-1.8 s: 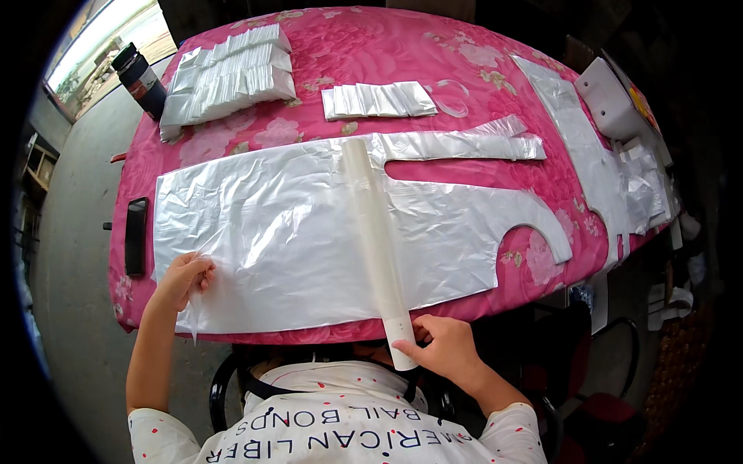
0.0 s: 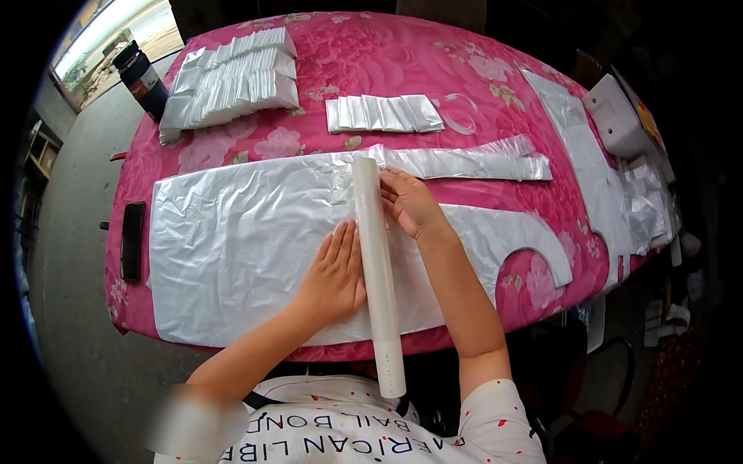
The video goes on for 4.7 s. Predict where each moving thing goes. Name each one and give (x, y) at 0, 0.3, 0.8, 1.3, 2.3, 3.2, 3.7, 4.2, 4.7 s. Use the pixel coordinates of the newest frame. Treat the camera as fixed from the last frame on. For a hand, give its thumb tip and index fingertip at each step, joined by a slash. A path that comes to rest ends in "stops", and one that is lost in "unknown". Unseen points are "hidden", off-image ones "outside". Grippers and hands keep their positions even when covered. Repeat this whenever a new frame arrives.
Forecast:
white plastic tube: (378, 274) (378, 274) (378, 274) (378, 274) (383, 268) (204, 284) (176, 281) (186, 280) (249, 283)
thin translucent plastic apron: (325, 238) (324, 235) (331, 231) (299, 231) (342, 231) (192, 258) (166, 262) (168, 248) (243, 258)
left hand: (357, 278)/(355, 230) (356, 277)/(353, 231) (359, 276)/(356, 232) (373, 272)/(367, 232) (326, 163)/(355, 182) (181, 368)/(188, 352) (211, 378)/(193, 349) (202, 400)/(230, 380) (222, 335)/(262, 337)
right hand: (388, 166)/(377, 171) (457, 141)/(451, 135) (574, 115)/(560, 101) (183, 273)/(177, 265) (396, 298)/(391, 262) (194, 307)/(175, 283) (159, 263)/(157, 218) (147, 260)/(166, 233) (213, 285)/(231, 260)

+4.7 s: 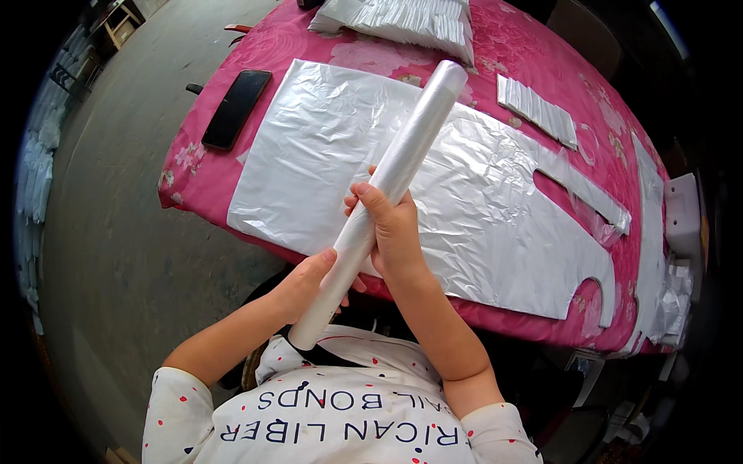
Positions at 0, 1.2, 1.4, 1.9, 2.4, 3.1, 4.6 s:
white plastic tube: (377, 203) (358, 271) (321, 311) (434, 229) (439, 215) (551, 207) (477, 142)
thin translucent plastic apron: (395, 174) (446, 198) (490, 195) (444, 190) (458, 182) (444, 195) (436, 239)
left hand: (330, 245)/(357, 264) (309, 319)/(313, 313) (267, 349)/(283, 338) (416, 243)/(441, 209) (412, 307)/(432, 252) (403, 313)/(440, 273) (410, 291)/(433, 241)
right hand: (359, 186)/(371, 170) (512, 152)/(512, 156) (555, 160)/(555, 164) (490, 140)/(489, 143) (488, 137)/(488, 143) (544, 224)/(561, 203) (446, 264)/(439, 242)

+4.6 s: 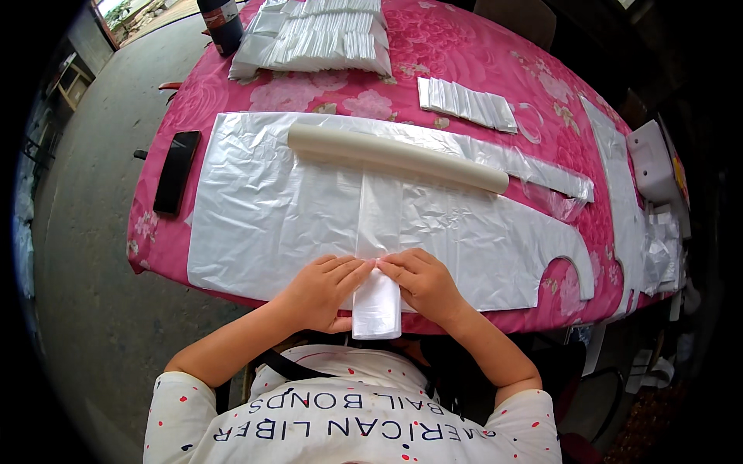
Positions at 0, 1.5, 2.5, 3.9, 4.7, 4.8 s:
white plastic tube: (401, 157) (401, 157) (401, 157) (401, 157) (401, 175) (384, 198)
thin translucent plastic apron: (377, 261) (376, 261) (388, 233) (427, 176) (430, 94) (430, 94)
left hand: (362, 314)/(374, 264) (352, 285)/(370, 259) (401, 266)/(381, 196) (317, 329)/(317, 296) (359, 308)/(369, 267) (383, 294)/(384, 241)
right hand: (394, 281)/(381, 263) (396, 272)/(381, 263) (388, 226)/(397, 241) (447, 181)/(451, 177) (445, 214)/(453, 187) (427, 264)/(432, 228)

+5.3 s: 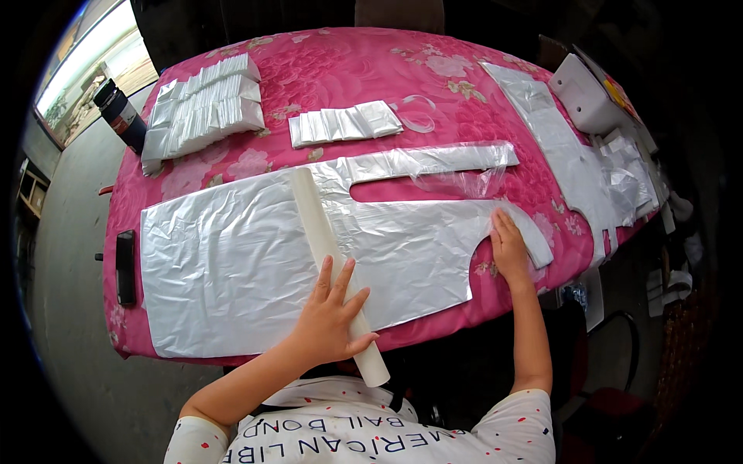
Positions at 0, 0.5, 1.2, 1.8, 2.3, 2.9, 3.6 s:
white plastic tube: (336, 276) (346, 278) (338, 276) (338, 276) (341, 277) (358, 280) (360, 277)
thin translucent plastic apron: (348, 249) (353, 251) (313, 265) (310, 267) (300, 265) (300, 259) (302, 251)
left hand: (372, 335)/(366, 294) (381, 332)/(376, 292) (333, 317)/(328, 285) (315, 304)/(315, 286) (185, 297)/(189, 283) (340, 291)/(335, 253) (346, 292)/(336, 252)
right hand: (494, 231)/(495, 214) (480, 239)/(487, 237) (349, 309)/(357, 273) (563, 223)/(573, 217) (367, 375)/(376, 363) (374, 376)/(385, 368) (355, 170)/(345, 174)

